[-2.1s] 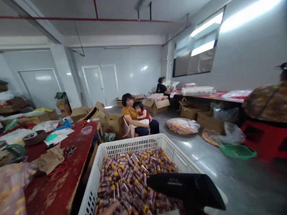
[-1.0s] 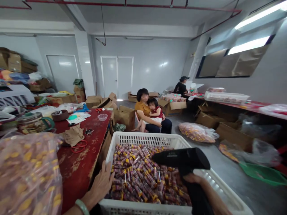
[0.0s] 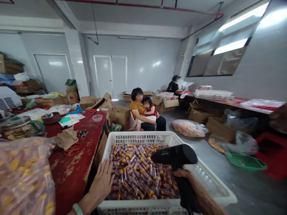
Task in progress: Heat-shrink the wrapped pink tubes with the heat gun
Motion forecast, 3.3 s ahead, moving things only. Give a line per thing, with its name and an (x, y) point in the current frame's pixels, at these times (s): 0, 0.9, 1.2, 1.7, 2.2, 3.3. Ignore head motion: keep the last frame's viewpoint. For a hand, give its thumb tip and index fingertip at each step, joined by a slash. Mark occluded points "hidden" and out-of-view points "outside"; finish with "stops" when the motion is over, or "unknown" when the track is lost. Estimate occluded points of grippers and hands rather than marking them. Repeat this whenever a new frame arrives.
black heat gun: (177, 157) (207, 180) (207, 180) (206, 181) stops
pile of wrapped pink tubes with yellow caps: (141, 171) (150, 172) (151, 171) (150, 171) (143, 169) (145, 169)
left hand: (113, 174)/(114, 163) (144, 182)/(142, 172) (145, 182)/(142, 173) (145, 181)/(143, 174) (143, 180)/(141, 175) (143, 178)/(141, 173)
right hand: (175, 173)/(176, 179) (210, 196)/(201, 193) (208, 196)/(201, 190) (204, 194)/(197, 189) stops

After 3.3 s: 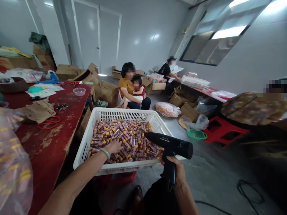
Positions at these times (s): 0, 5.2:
black heat gun: (170, 147) (190, 149)
left hand: (123, 148)/(122, 144) (94, 171)/(110, 159)
right hand: (167, 157)/(164, 152) (180, 158)/(175, 159)

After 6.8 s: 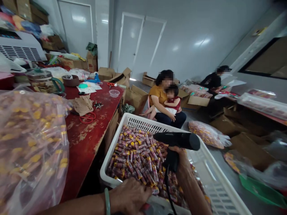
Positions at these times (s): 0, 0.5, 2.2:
black heat gun: (177, 142) (196, 159) (220, 182)
left hand: outside/(152, 192) outside/(150, 195) (147, 207)/(147, 194)
right hand: (168, 147)/(169, 147) (186, 163)/(186, 164) (205, 193)/(204, 194)

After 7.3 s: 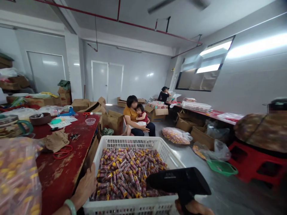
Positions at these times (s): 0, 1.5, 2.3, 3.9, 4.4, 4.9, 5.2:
black heat gun: (182, 182) (146, 177) (158, 157) hidden (194, 170) (192, 164) (182, 157)
left hand: (92, 177)/(94, 166) (97, 174)/(95, 162) (104, 180)/(108, 169) (125, 161)/(124, 155) (152, 192)/(152, 180) (158, 182)/(158, 176) (148, 164)/(149, 159)
right hand: (177, 207)/(184, 210) (151, 195)/(148, 198) (154, 168)/(155, 170) unknown

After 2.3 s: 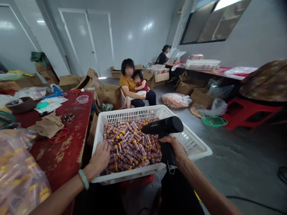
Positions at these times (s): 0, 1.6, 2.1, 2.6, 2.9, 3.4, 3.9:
black heat gun: (164, 128) hidden (207, 136) (205, 131) (192, 124) (183, 122) (172, 132)
pile of wrapped pink tubes with yellow caps: (132, 145) (136, 145) (137, 141) (138, 144) (138, 146) stops
left hand: (109, 155)/(110, 145) (127, 134)/(125, 128) (156, 156)/(155, 146) (161, 146)/(160, 141) (150, 133)/(151, 128) (157, 129)/(157, 124) (134, 141)/(132, 134)

